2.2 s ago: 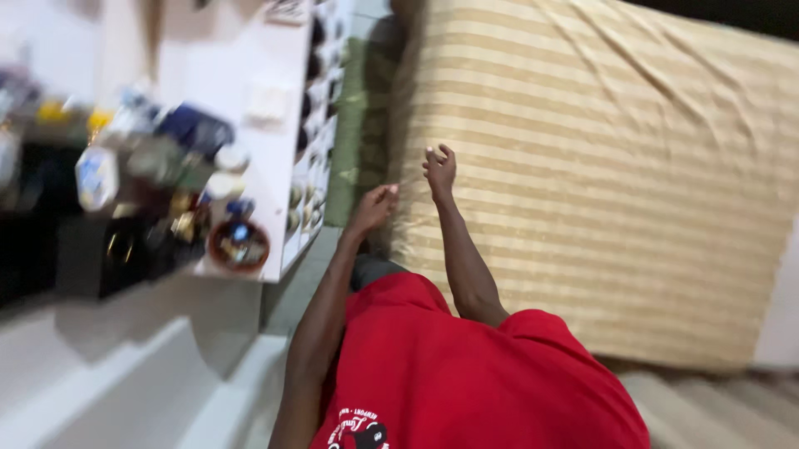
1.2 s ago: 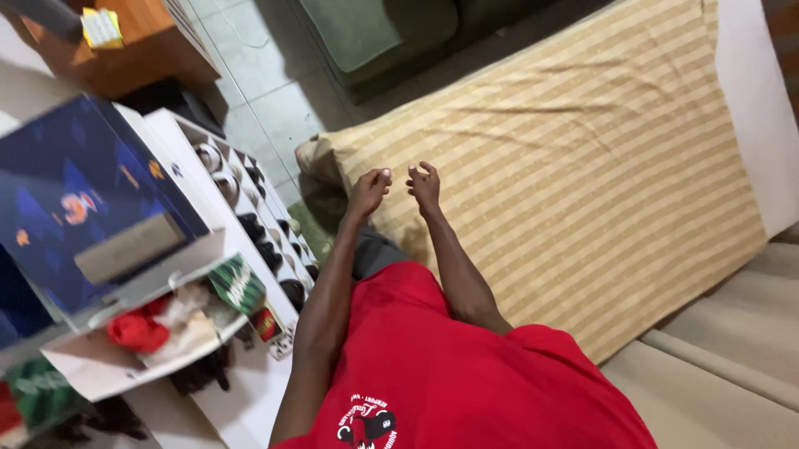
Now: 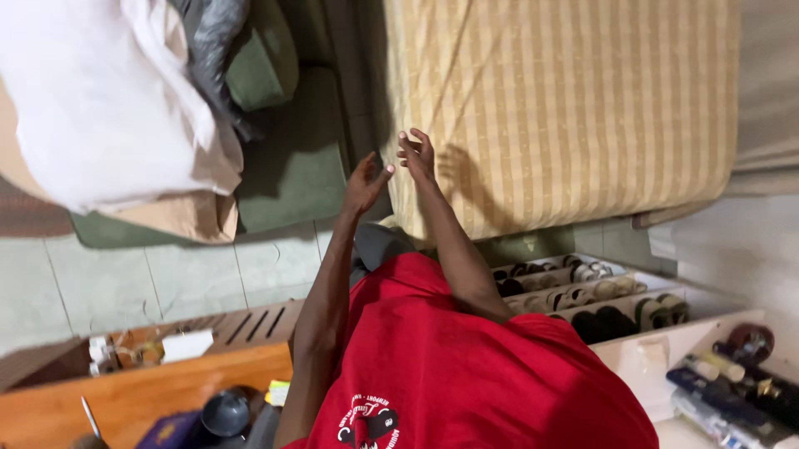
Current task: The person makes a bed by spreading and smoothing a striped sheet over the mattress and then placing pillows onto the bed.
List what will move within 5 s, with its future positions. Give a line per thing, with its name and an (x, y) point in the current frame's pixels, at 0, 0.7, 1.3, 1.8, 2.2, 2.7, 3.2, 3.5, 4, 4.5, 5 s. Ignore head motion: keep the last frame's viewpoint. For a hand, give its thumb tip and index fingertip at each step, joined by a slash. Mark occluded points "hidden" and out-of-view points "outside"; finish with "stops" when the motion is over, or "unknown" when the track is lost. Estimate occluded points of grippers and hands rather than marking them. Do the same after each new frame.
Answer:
yellow striped sheet: (562, 100) (562, 100) (562, 100) (562, 100) (562, 100) outside outside outside outside outside outside
left hand: (392, 170)/(373, 153) (394, 22)/(389, 32) outside outside outside outside outside outside outside outside (415, 59)/(393, 53)
right hand: (400, 129)/(411, 124) outside outside outside outside outside outside outside outside outside (400, 98)/(421, 83)

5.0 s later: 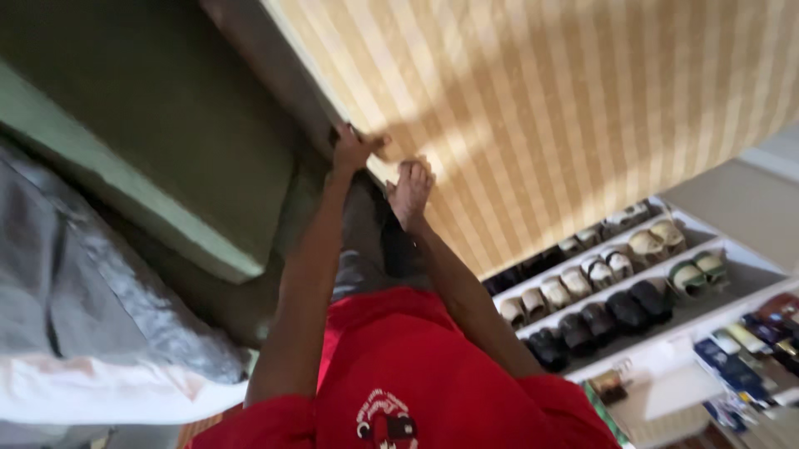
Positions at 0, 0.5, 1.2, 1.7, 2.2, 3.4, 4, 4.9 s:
yellow striped sheet: (537, 94) (576, 49) (548, 32) stops
white pillow: (106, 389) (106, 389) (106, 389) (106, 389) (184, 370) (417, 383) (448, 96) outside
left hand: (391, 130)/(357, 109) (384, 196)/(376, 184) (368, 305)/(360, 297) (236, 356)/(238, 357) (261, 395)/(281, 381) (398, 445)/outside (359, 64)/(366, 64) outside
right hand: (389, 180)/(409, 159) (386, 199)/(386, 173) (354, 293)/(347, 274) (260, 350)/(246, 334) (176, 369)/(162, 328) (543, 384)/(534, 389) (586, 57)/(599, 35) outside

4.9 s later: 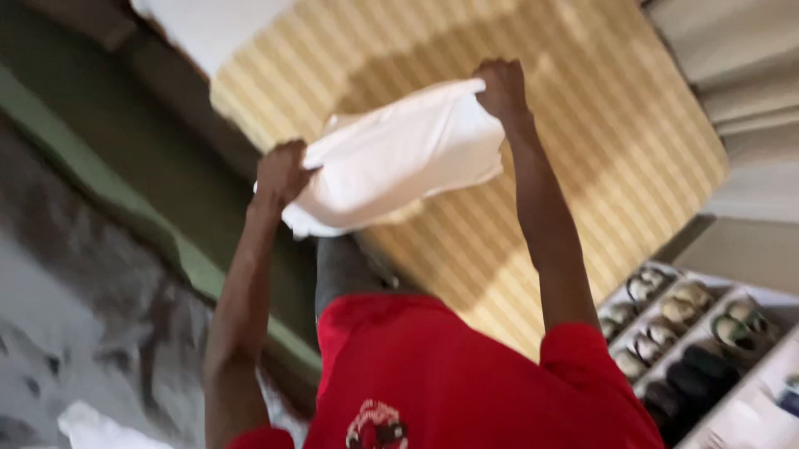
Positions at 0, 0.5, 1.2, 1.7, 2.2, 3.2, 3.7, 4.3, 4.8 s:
white pillow: (397, 156) outside outside outside outside outside stops
left hand: (320, 173)/(303, 158) outside (239, 11)/outside outside outside outside (380, 97)/(384, 88) (303, 307)/(309, 305) (197, 429)/(204, 428)
right hand: (475, 100)/(479, 87) outside outside outside unknown

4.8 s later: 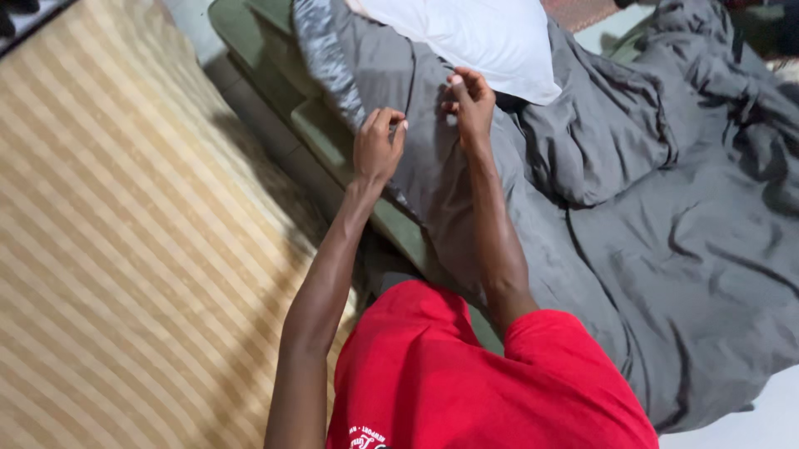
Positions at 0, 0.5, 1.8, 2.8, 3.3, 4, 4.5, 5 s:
white pillow: (468, 37) (443, 15) (189, 121) outside outside outside outside outside
left hand: (405, 120)/(400, 118) (446, 50)/(446, 37) (170, 140)/(145, 109) outside outside outside outside outside
right hand: (457, 79)/(456, 73) (476, 42)/(464, 49) unknown

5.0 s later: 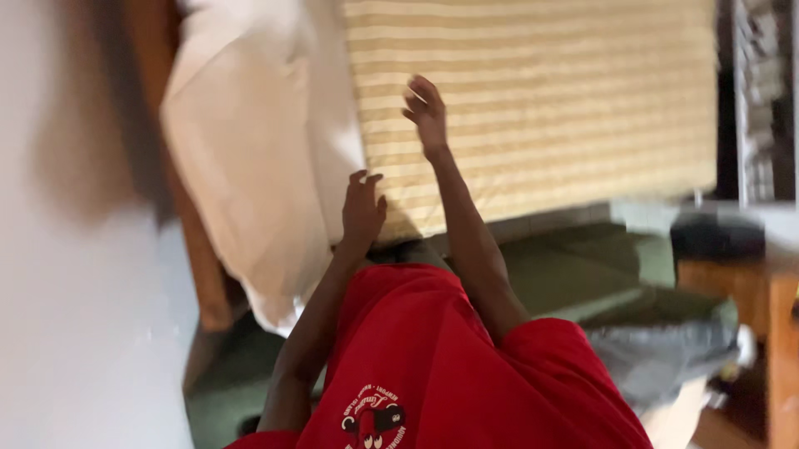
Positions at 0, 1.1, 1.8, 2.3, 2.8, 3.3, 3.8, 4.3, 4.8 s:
beige pillow: (674, 418) (674, 418) (674, 418) (701, 418) outside (642, 54) (438, 139) (427, 126) (407, 75)
left hand: (382, 198)/(377, 175) (624, 365)/(642, 369) (690, 355)/(699, 358) (710, 356)/(753, 359) outside (632, 146)/(636, 113) (459, 151)/(440, 100) (417, 160)/(400, 108) (386, 103)/(373, 109)
right hand: (411, 101)/(416, 80) (671, 421)/(671, 418) (665, 367)/(644, 355) (704, 388)/(692, 383) outside (643, 105)/(625, 101) (544, 99)/(547, 98) (535, 92)/(561, 106) (477, 43)/(475, 37)

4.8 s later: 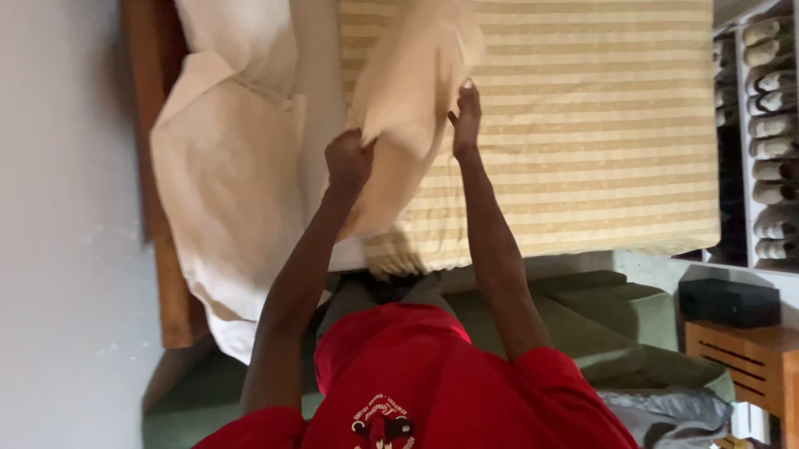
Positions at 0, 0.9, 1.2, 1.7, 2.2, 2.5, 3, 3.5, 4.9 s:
beige pillow: (406, 112) (329, 74) (320, 79) (314, 90) (290, 76) (290, 76) (290, 76) (290, 76) hidden
left hand: (375, 138)/(363, 143) (317, 134)/(312, 121) (312, 160)/(277, 130) (339, 156)/(328, 128) (499, 221)/(503, 187) (560, 249)/(569, 224) (634, 268)/(646, 249) (693, 256)/(701, 238) outside
right hand: (467, 89)/(469, 82) (345, 137)/(354, 126) (298, 126)/(331, 100) (334, 157)/(328, 139) (520, 200)/(520, 193) (612, 236)/(608, 232) (685, 262)/(680, 259) (775, 250)/(767, 249) outside

